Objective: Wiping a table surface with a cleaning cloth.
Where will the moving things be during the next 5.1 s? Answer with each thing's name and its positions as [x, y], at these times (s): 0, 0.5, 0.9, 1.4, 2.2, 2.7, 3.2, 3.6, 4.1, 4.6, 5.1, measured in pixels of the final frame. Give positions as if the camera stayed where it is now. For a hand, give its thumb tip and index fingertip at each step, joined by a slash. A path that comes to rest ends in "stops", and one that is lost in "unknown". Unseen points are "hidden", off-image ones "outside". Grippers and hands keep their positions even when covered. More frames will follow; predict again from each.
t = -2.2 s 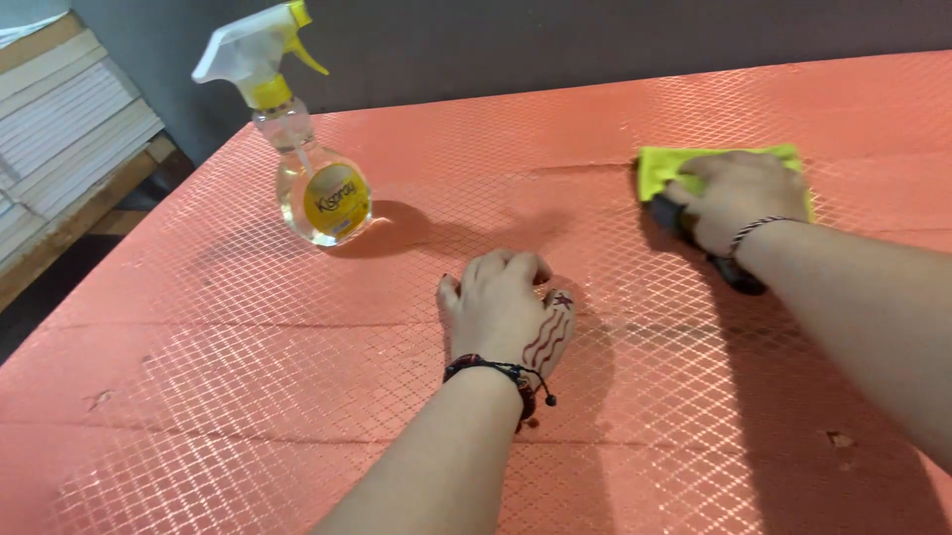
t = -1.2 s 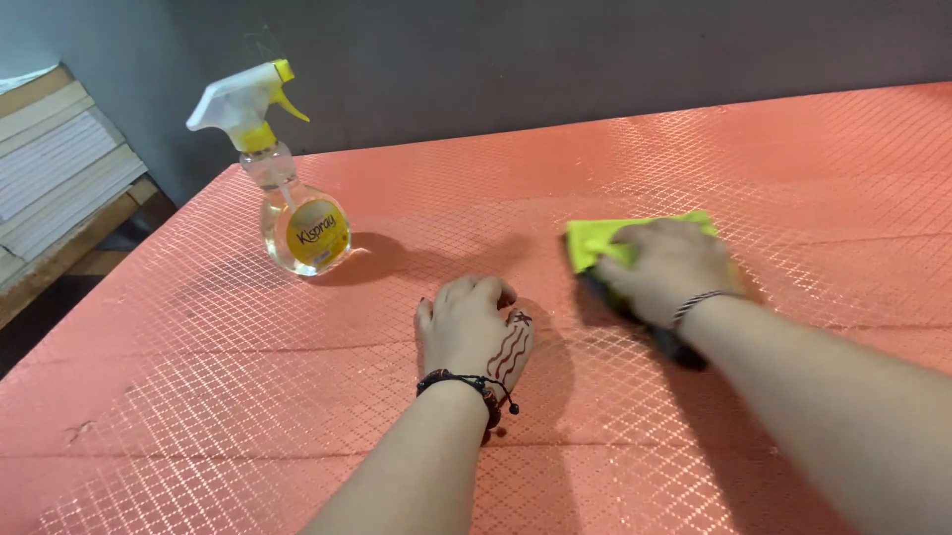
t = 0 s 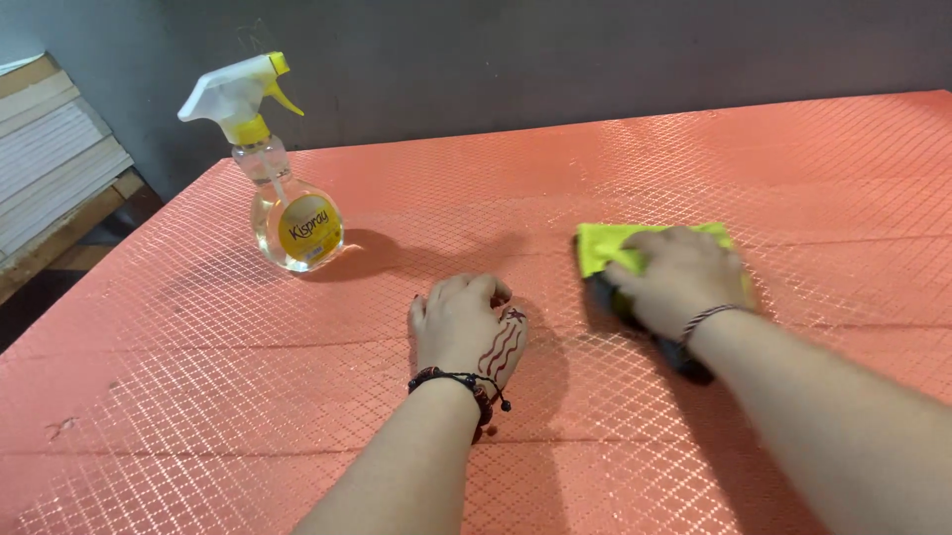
yellow-green and gray cleaning cloth: [660, 284] [759, 278] [593, 310] [756, 272] [607, 328] [784, 265] [700, 276] [561, 277] [742, 232] [513, 252] [620, 209]
right hand: [605, 262]/[629, 247] [702, 256]/[727, 247] [542, 300]/[561, 284] [707, 254]/[723, 242] [557, 315]/[570, 295] [734, 247]/[745, 241] [646, 257]/[669, 242] [513, 273]/[513, 253] [705, 231]/[711, 214] [472, 256]/[479, 239] [608, 231]/[598, 191]

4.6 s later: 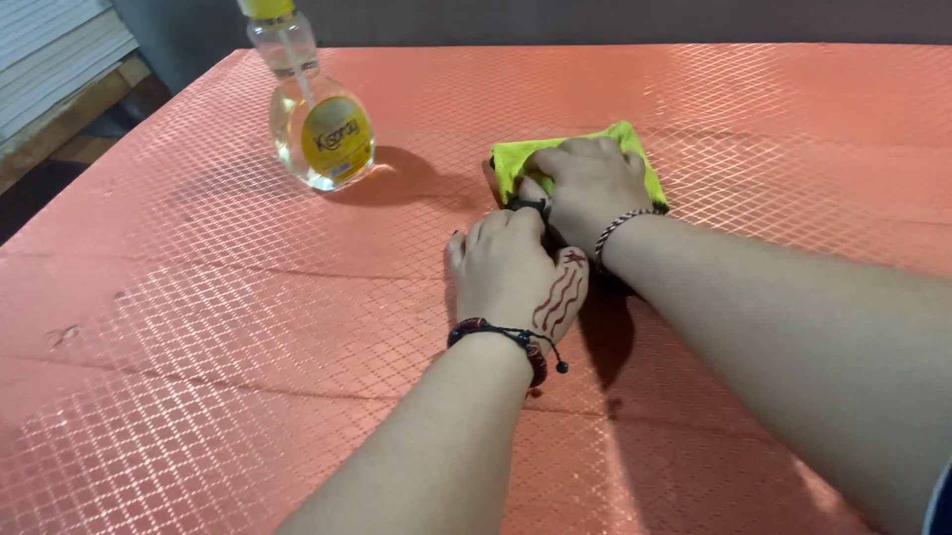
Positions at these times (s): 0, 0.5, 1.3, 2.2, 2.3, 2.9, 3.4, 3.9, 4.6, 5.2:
yellow-green and gray cleaning cloth: [576, 189] [697, 151] [614, 195] [596, 202] [598, 207] [542, 163] [476, 172] [630, 216] [457, 199] [541, 201]
left hand: [571, 254]/[544, 238] [572, 255]/[561, 241] [567, 238]/[555, 225] [663, 207]/[585, 129] [669, 214]/[600, 158] [617, 173]/[607, 128] [548, 193]/[523, 142] [731, 243]/[694, 184] [526, 202]/[498, 155] [641, 217]/[582, 160]
right hand: [529, 188]/[536, 169] [678, 177]/[673, 127] [569, 179]/[583, 167] [736, 184]/[760, 164] [732, 185]/[757, 164] [742, 182]/[764, 162] [743, 184]/[764, 165] [746, 181]/[763, 162] [741, 193]/[761, 167] [742, 190]/[765, 164]

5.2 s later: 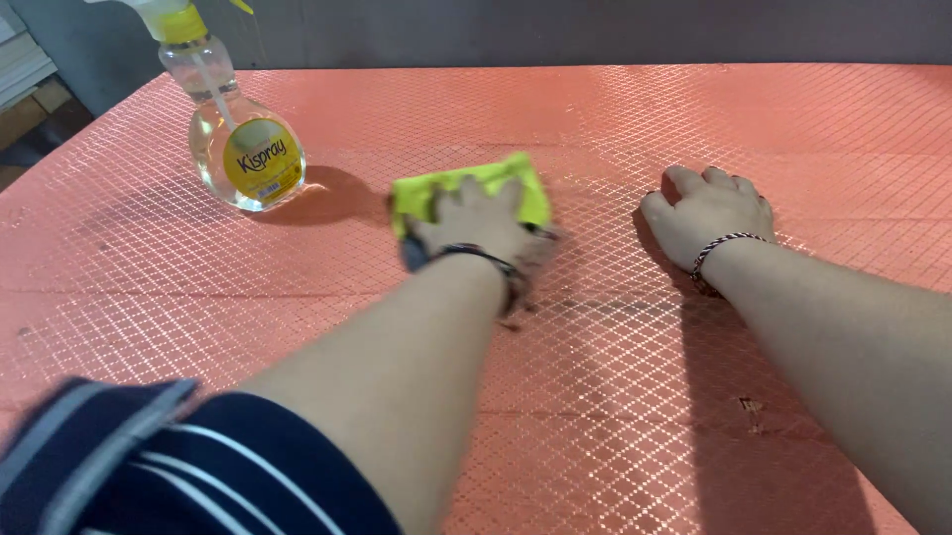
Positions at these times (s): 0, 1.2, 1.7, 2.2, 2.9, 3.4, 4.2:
yellow-green and gray cleaning cloth: [472, 217] [490, 244] [327, 237] [504, 263] [356, 237] [386, 263] [426, 247]
left hand: [563, 229]/[509, 177] [579, 264]/[536, 207] [392, 233]/[359, 194] [604, 274]/[543, 221] [433, 234]/[398, 186] [459, 254]/[420, 218] [495, 245]/[465, 198]

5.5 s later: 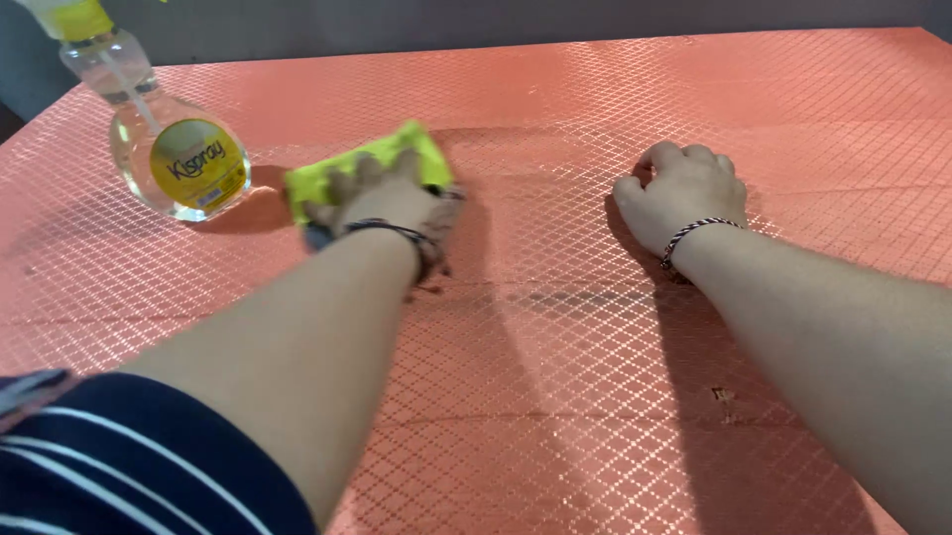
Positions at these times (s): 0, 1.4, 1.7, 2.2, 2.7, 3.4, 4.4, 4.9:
yellow-green and gray cleaning cloth: [372, 190] [537, 181] [420, 179] [440, 211] [425, 236] [470, 207] [517, 178] [686, 170]
left hand: [453, 193]/[407, 141] [613, 202]/[585, 160] [480, 181]/[461, 139] [519, 217]/[481, 176] [475, 234]/[452, 167] [362, 241]/[335, 217] [381, 261]/[337, 229] [380, 258]/[334, 234]
right hand: [630, 180]/[647, 164] [641, 179]/[651, 164] [640, 174]/[652, 160] [637, 178]/[650, 160] [630, 175]/[641, 162] [443, 230]/[433, 199] [485, 169]/[496, 154] [653, 159]/[679, 142]

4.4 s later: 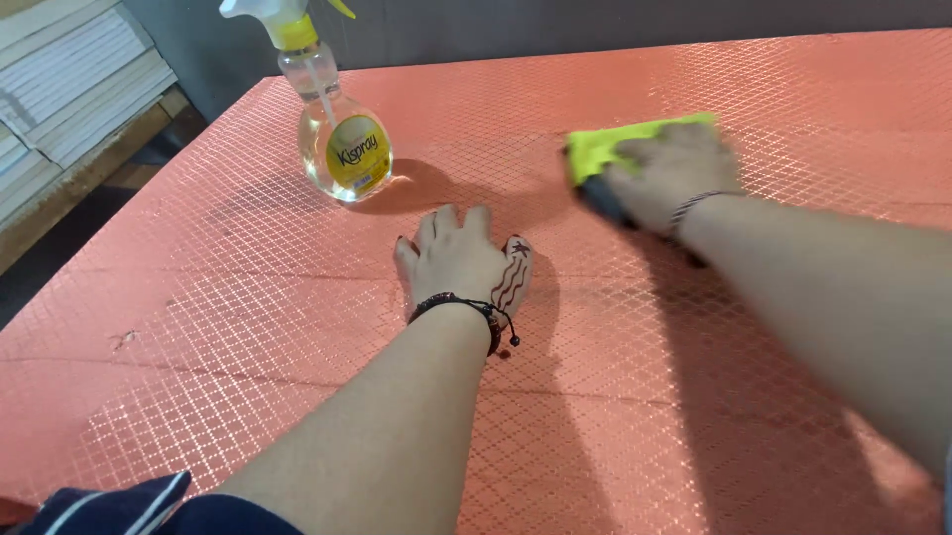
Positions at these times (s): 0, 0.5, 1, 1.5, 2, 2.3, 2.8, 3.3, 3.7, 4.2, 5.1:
yellow-green and gray cleaning cloth: [644, 175] [833, 174] [677, 218] [735, 199] [870, 203] [723, 223] [655, 229] [657, 231] [656, 232] [657, 229] [909, 205]
right hand: [614, 166]/[622, 153] [794, 161]/[824, 145] [625, 213]/[657, 193] [705, 190]/[726, 172] [828, 190]/[859, 176] [680, 207]/[708, 204] [612, 224]/[636, 206] [612, 228]/[638, 202] [616, 227]/[638, 207] [618, 225]/[639, 203] [879, 188]/[911, 180]

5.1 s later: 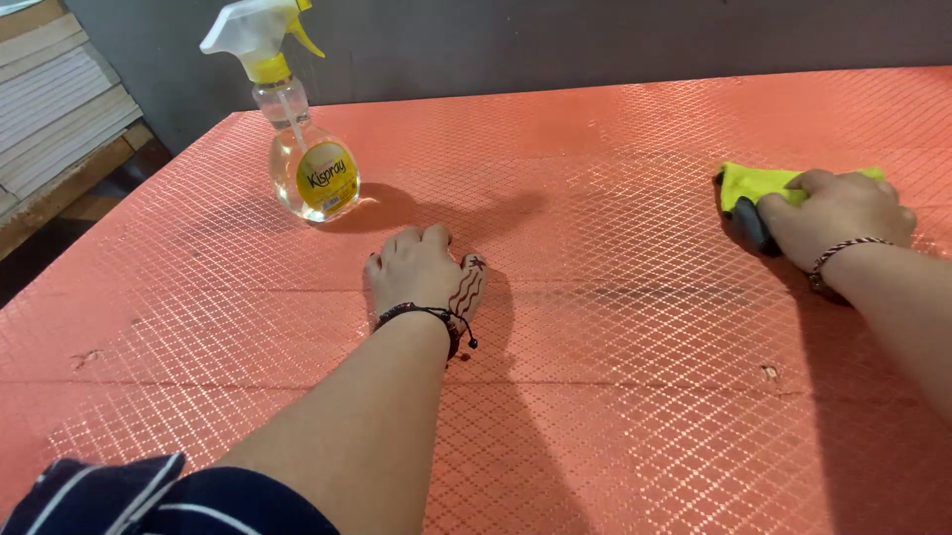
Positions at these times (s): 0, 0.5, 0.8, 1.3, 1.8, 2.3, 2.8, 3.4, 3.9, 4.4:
yellow-green and gray cleaning cloth: [803, 217] [803, 217] [683, 233] [599, 238] [748, 223] [746, 220] [745, 222] [543, 251] [728, 215] [621, 227]
right hand: [778, 204]/[803, 197] [777, 208]/[797, 201] [649, 217]/[666, 215] [568, 228]/[590, 223] [714, 211]/[736, 201] [711, 212]/[732, 209] [712, 213]/[732, 209] [505, 236]/[532, 232] [685, 193]/[721, 191] [563, 206]/[599, 223]

